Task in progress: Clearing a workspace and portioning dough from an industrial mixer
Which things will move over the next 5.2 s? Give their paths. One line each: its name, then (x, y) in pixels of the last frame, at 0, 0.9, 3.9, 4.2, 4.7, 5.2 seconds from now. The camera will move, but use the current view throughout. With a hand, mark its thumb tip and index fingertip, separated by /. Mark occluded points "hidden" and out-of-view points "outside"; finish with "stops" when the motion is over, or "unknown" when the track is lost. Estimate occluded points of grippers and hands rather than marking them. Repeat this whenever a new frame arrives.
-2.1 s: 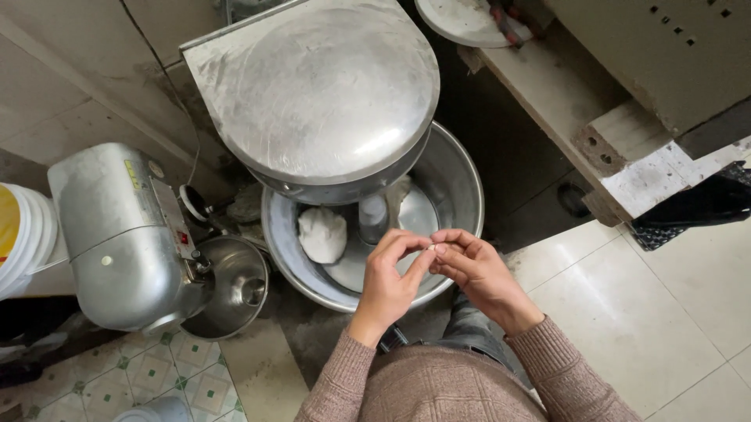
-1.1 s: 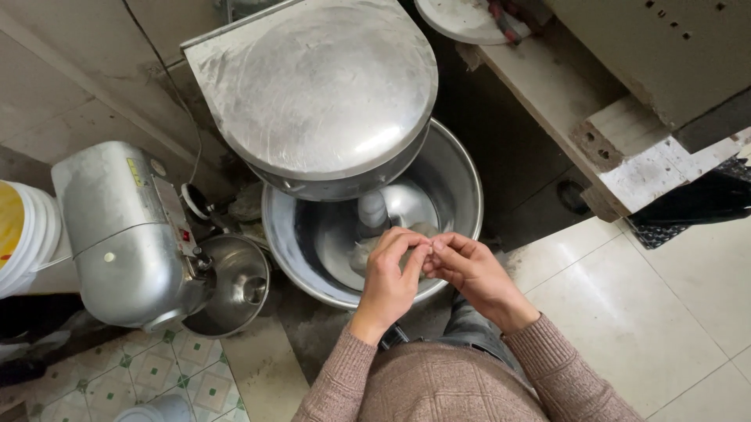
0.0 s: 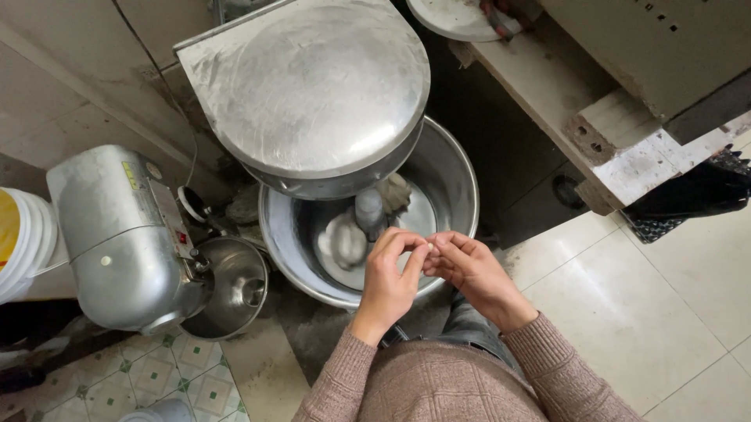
tiny white dough ball: (429, 246) (430, 248) hidden hidden (345, 305) (342, 305)
left hand: (425, 245)/(427, 246) (434, 254)/(430, 239) (372, 306)/(381, 278) (335, 304)/(356, 272) (312, 293)/(329, 273) (330, 308)/(345, 290)
right hand: (434, 239)/(426, 241) (433, 235)/(424, 233) (351, 315)/(347, 286) (348, 304)/(343, 272) outside (245, 330)/(263, 314)

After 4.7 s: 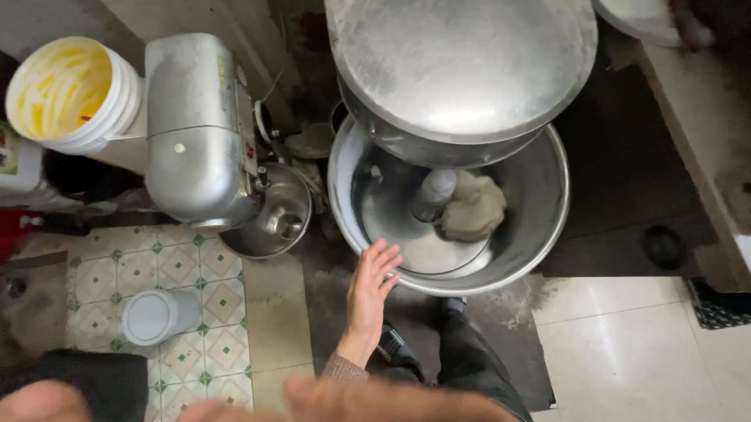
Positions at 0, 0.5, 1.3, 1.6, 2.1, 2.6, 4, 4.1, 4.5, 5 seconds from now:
left hand: (363, 252)/(382, 238) (372, 273)/(389, 260) (373, 275)/(392, 261) (427, 287)/(432, 264) (396, 257)/(421, 234) (350, 273)/(371, 256) (343, 284)/(360, 269) (343, 287)/(360, 272) (342, 289)/(359, 277) (343, 313)/(356, 301)
right hand: outside/(205, 392) (388, 294)/(375, 272) (458, 282)/(433, 226) (428, 244)/(425, 232) (403, 249)/(403, 230) (429, 250)/(426, 249) (432, 246)/(428, 249) (432, 244)/(429, 248) (433, 235)/(432, 239) (434, 227)/(443, 232)

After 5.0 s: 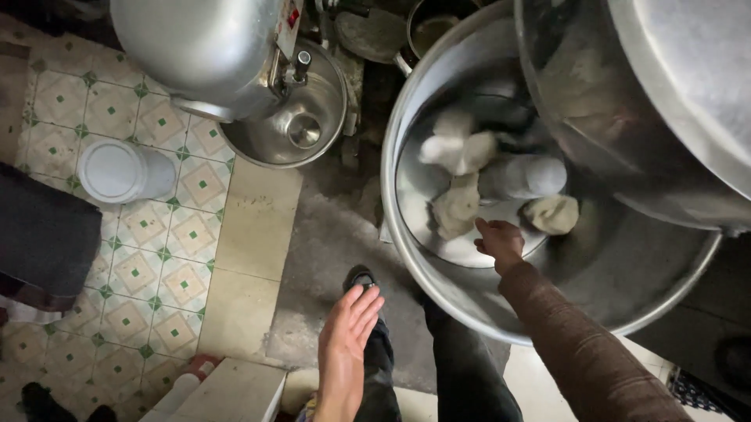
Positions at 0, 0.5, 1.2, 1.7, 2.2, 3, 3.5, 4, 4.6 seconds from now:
small white piece of dough: hidden hidden (594, 388) outside outside outside outside outside outside
left hand: (341, 305)/(361, 287) (343, 322)/(359, 308) (590, 401)/(579, 365) outside outside outside outside outside outside
right hand: (479, 218)/(484, 226) (510, 230)/(509, 234) (598, 411)/(607, 366) outside outside outside outside outside outside

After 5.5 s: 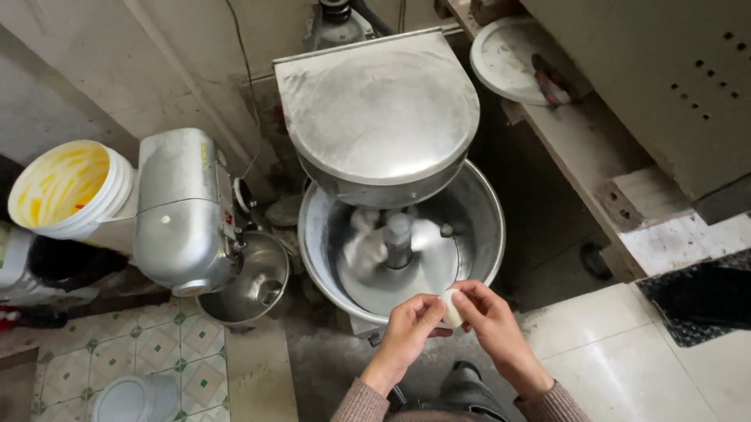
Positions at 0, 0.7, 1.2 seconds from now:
right hand: (453, 296)/(447, 294) (461, 305)/(459, 306) (448, 317)/(443, 326)

